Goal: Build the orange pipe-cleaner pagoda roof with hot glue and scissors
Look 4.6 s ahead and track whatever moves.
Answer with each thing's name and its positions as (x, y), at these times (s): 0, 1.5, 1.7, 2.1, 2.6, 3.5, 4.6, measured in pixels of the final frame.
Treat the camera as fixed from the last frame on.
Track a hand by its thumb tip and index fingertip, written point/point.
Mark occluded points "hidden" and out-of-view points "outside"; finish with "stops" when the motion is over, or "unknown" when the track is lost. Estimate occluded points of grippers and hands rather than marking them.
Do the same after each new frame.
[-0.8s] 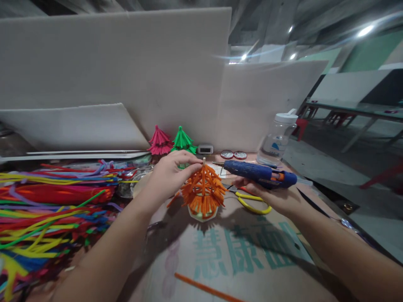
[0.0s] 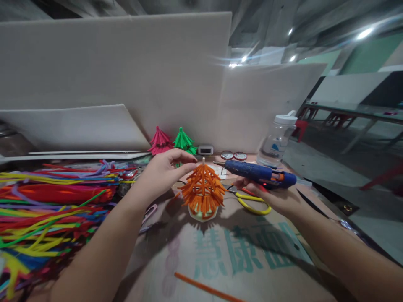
orange pipe-cleaner pagoda: (203, 192) (204, 192) (198, 204) (198, 204) (197, 205) (199, 195) (199, 195)
left hand: (198, 164)/(195, 163) (199, 160)/(199, 165) (193, 152)/(193, 160) (178, 146)/(176, 155) (202, 169)/(201, 173) (200, 164)/(201, 165) (201, 161)/(201, 164)
right hand: (242, 184)/(236, 184) (239, 190)/(235, 184) (239, 190)/(234, 188) (239, 188)/(233, 187) (241, 186)/(236, 185) (241, 189)/(239, 186) (249, 189)/(242, 181)

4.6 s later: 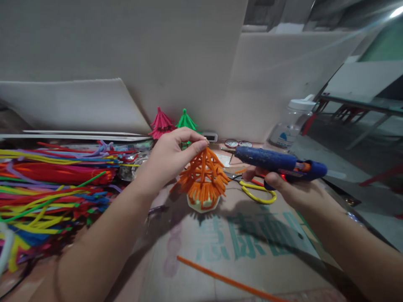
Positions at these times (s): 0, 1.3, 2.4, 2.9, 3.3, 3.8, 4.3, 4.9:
blue hot glue gun: (277, 163) (260, 175) (258, 180) (258, 181) (258, 178) (256, 179) (255, 183) (254, 188)
left hand: (207, 142)/(207, 147) (213, 148)/(211, 153) stops
right hand: (262, 174)/(251, 166) (242, 185)/(248, 182) (241, 189)/(236, 170) (242, 191)/(236, 173) (241, 189)/(238, 172) (242, 191)/(236, 175) (241, 196)/(241, 188) (242, 199)/(246, 199)

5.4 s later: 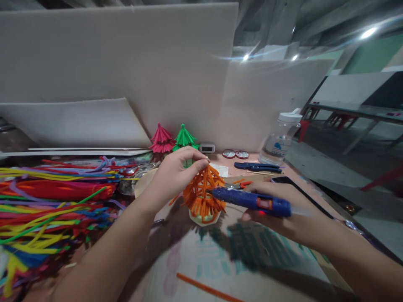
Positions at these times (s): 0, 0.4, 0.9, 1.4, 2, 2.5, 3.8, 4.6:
blue hot glue gun: (249, 200) (251, 196) (250, 196) (250, 197) (250, 197) (252, 194) (256, 193) (248, 199)
right hand: (241, 212)/(246, 212) (241, 207)/(249, 205) (239, 207)/(248, 201) (239, 207)/(240, 194) (238, 208)/(239, 195) (240, 204)/(243, 193) (243, 205)/(248, 196) (238, 209)/(239, 199)

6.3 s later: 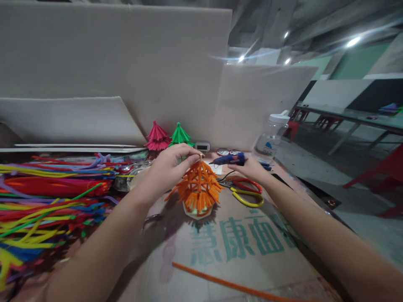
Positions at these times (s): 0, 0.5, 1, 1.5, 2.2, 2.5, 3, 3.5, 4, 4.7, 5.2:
blue hot glue gun: (229, 159) (221, 159) stops
long orange pipe cleaner: (234, 287) (234, 287) (199, 276) (265, 269) (261, 233) (243, 232) (213, 240) (232, 239) (226, 238) (221, 236) (217, 238)
left hand: (199, 156)/(202, 158) (201, 157)/(202, 155) (202, 160)/(204, 158) (199, 156)/(199, 160) (204, 160)/(201, 165) (206, 161)/(204, 168) (202, 158)/(202, 164) (197, 154)/(199, 154) (199, 156)/(201, 158) stops
right hand: (227, 164)/(228, 162) (226, 166)/(229, 158) (202, 288)/(203, 263) (214, 207)/(217, 211) (215, 181)/(216, 186) (214, 182)/(216, 193) (204, 178)/(209, 187) (211, 180)/(215, 188) (209, 180)/(211, 188) (207, 178)/(209, 186) (206, 178)/(210, 187)

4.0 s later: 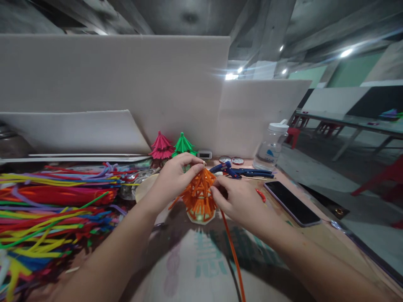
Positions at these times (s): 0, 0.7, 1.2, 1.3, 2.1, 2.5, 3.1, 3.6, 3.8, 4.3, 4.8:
long orange pipe cleaner: (232, 246) (228, 244) (224, 245) (223, 246) (223, 248) (223, 248) (219, 249) (217, 248) (217, 248) (216, 241) (218, 235)
left hand: (204, 165)/(205, 167) (204, 165)/(206, 169) (204, 165)/(204, 168) (203, 165)/(204, 168) (201, 168)/(204, 167) (207, 171)/(204, 168) (206, 170)/(205, 168) (207, 168)/(208, 166) (210, 173)/(207, 169) stops
right hand: (213, 189)/(216, 196) (211, 187)/(214, 194) (210, 187)/(214, 195) (212, 191)/(219, 204) (204, 201)/(215, 211) (204, 201)/(213, 209) (205, 201)/(213, 212) (224, 186)/(231, 196) (223, 187)/(228, 198) (216, 174)/(215, 175) (214, 176)/(211, 183)

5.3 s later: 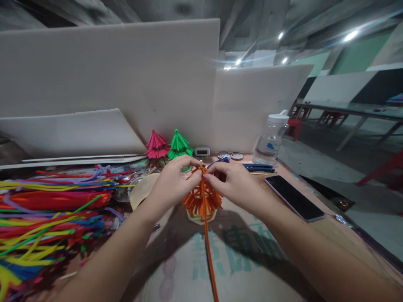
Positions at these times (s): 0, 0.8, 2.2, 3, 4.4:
left hand: (199, 172)/(202, 169) (198, 172)/(202, 170) (203, 169)/(202, 170) (201, 178)/(200, 164) (199, 186)/(200, 163)
right hand: (207, 176)/(203, 181) (206, 176)/(205, 182) (211, 198)/(215, 201) (205, 202)/(209, 209) (234, 168)/(242, 185)

